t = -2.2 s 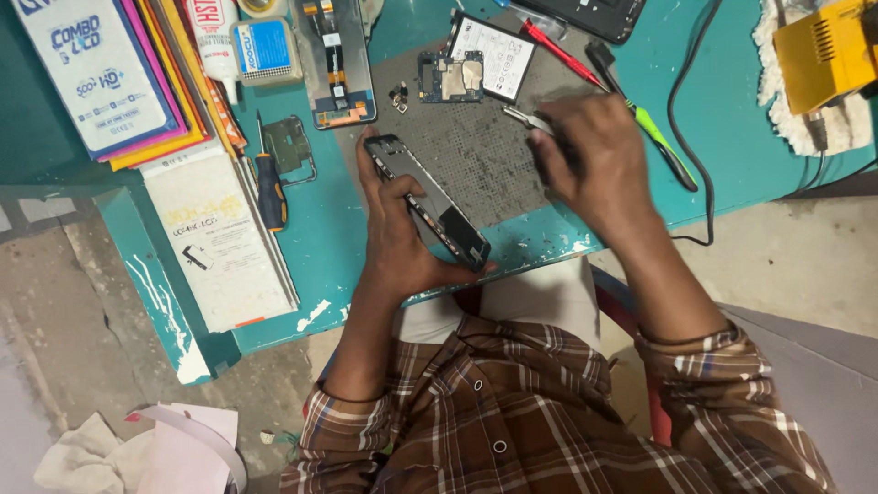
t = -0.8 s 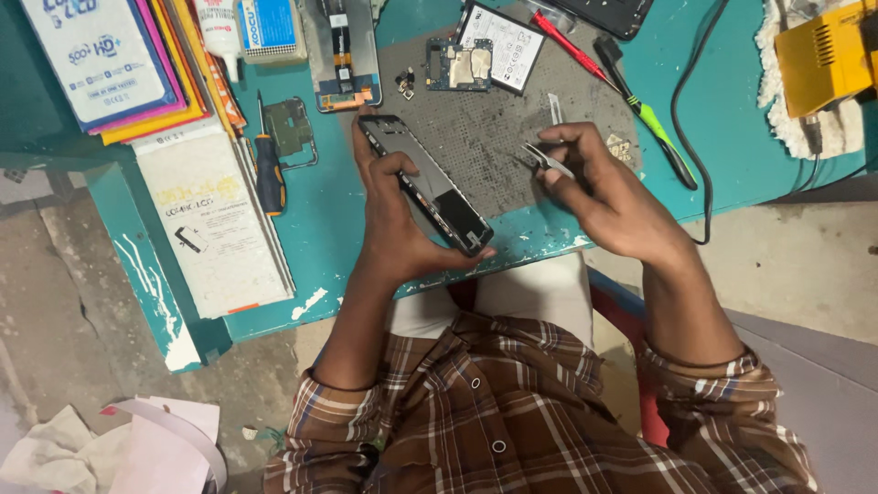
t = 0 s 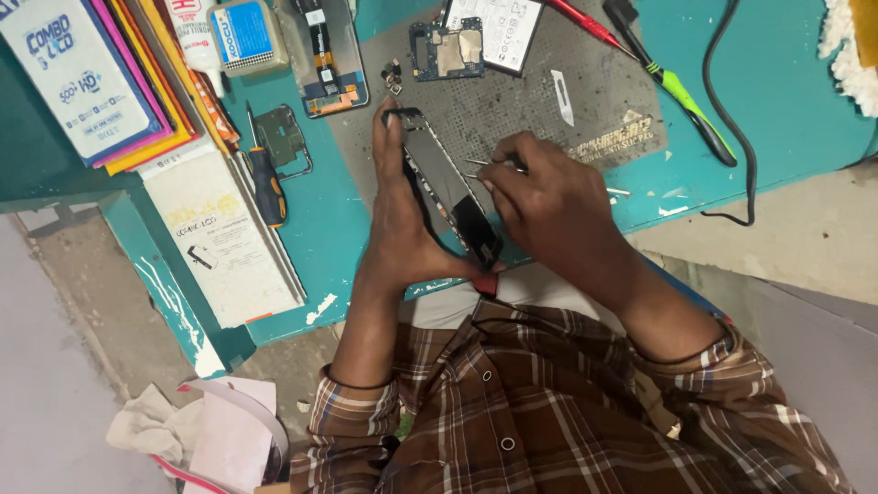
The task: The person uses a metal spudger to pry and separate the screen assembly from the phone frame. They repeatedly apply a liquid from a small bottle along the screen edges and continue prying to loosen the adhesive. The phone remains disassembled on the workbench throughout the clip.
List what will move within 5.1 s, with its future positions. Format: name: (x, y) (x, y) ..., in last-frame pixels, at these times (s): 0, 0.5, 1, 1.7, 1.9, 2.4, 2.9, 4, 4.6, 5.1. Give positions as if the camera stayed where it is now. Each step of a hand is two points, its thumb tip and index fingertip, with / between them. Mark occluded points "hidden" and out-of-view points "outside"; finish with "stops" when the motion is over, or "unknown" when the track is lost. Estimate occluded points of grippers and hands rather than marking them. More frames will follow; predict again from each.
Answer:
metal tweezers: (546, 178) (542, 182) (540, 181) (508, 115) (504, 103) (503, 103) (504, 104) (505, 108) stops
right hand: (491, 186)/(489, 175) (491, 196)/(482, 182) (490, 194)/(481, 181) (459, 143)/(439, 120) (453, 129)/(434, 104) (449, 127)/(435, 106) (449, 129)/(436, 106) (454, 131)/(437, 110) (450, 129)/(437, 111) (457, 133)/(439, 112)

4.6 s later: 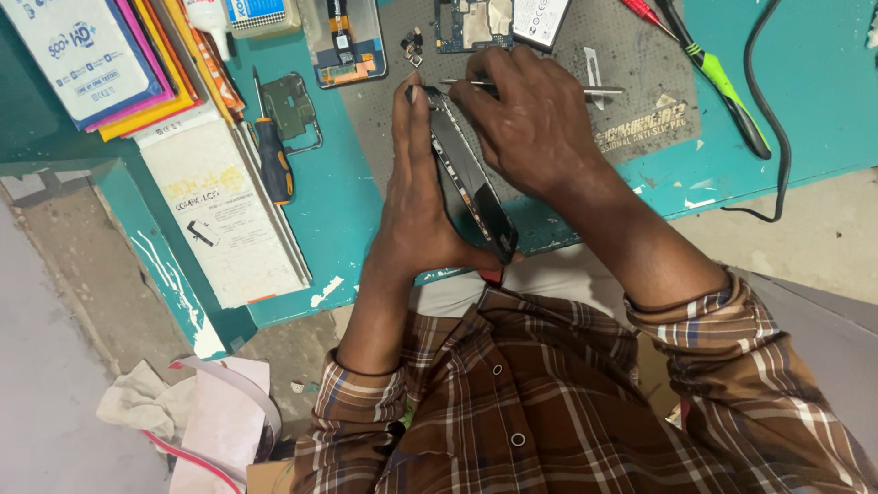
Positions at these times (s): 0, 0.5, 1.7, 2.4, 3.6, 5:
metal tweezers: (532, 86) (536, 90) (541, 104) (540, 107) (550, 130) (558, 148)
left hand: (514, 268)/(415, 92) (515, 268)/(417, 92) (515, 268)/(434, 92) stops
right hand: (473, 106)/(460, 86) (479, 111)/(462, 88) (486, 128)/(470, 104) (485, 135)/(470, 105) (491, 153)/(477, 125) (505, 166)/(484, 139)

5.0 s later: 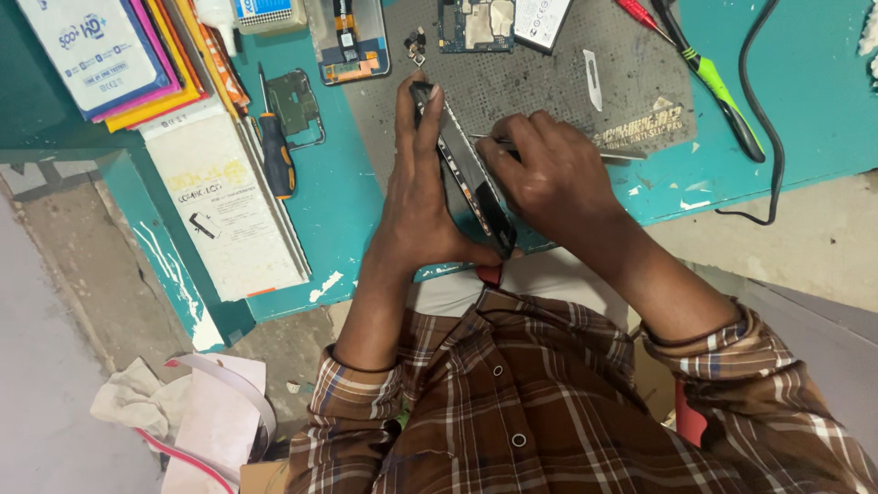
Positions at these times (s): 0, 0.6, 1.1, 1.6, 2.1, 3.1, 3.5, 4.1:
metal tweezers: (557, 147) (561, 154) (555, 147) (562, 156) (568, 171) (557, 135) (541, 81) (540, 76)
right hand: (504, 164)/(485, 137) (506, 169)/(487, 146) (506, 168)/(486, 140) (510, 175)/(488, 150) (515, 192)/(495, 161) (496, 149)/(482, 133) (479, 99)/(472, 83) (477, 94)/(466, 76)

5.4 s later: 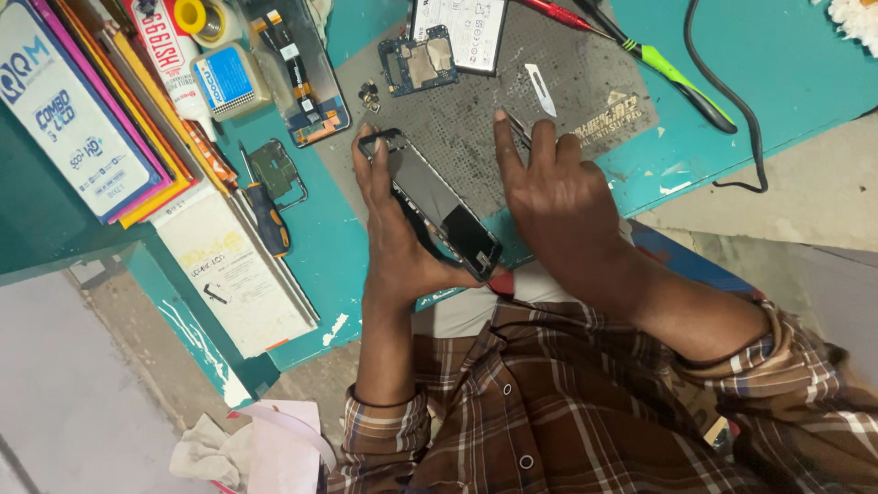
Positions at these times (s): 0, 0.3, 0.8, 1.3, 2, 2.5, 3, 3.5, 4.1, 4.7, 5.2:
metal tweezers: (527, 140) (529, 147) (535, 158) (559, 135) (551, 172) (495, 107) (484, 106) stops
right hand: (536, 169)/(507, 116) (539, 173)/(510, 121) (549, 189)/(517, 134) (576, 169)/(540, 127) (555, 181)/(531, 144) (450, 130)/(430, 112) (441, 136)/(418, 120) (437, 139)/(421, 118) (426, 131)/(419, 119) stops

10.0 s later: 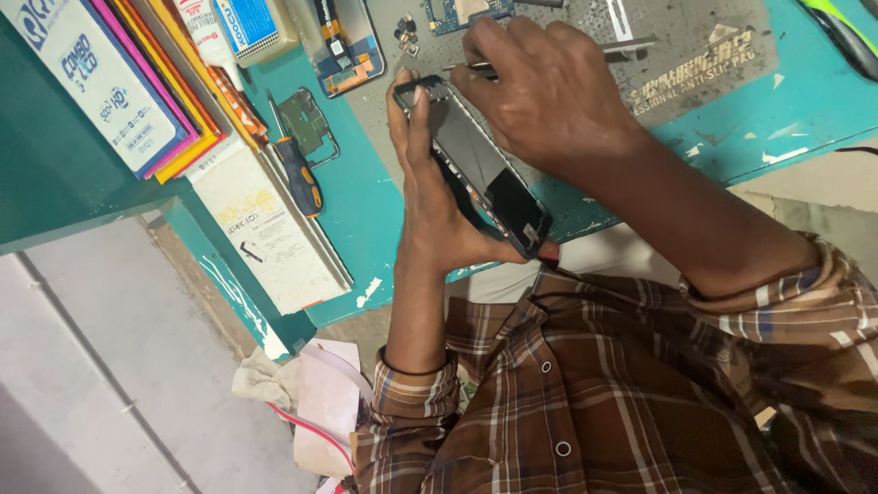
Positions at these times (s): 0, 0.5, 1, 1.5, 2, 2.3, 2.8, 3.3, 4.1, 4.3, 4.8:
metal tweezers: (549, 58) (568, 84) (586, 107) (584, 113) (613, 146) (613, 146) (621, 163) (633, 184) (623, 186) (619, 178) (617, 183)
right hand: (486, 90)/(472, 73) (504, 109)/(487, 94) (524, 126)/(504, 111) (525, 136)/(506, 119) (548, 172)/(534, 153) (543, 176)/(534, 155) (554, 191)/(539, 166) (563, 212)/(547, 190) (558, 211)/(535, 185) (555, 213)/(532, 182) (548, 210)/(526, 181)

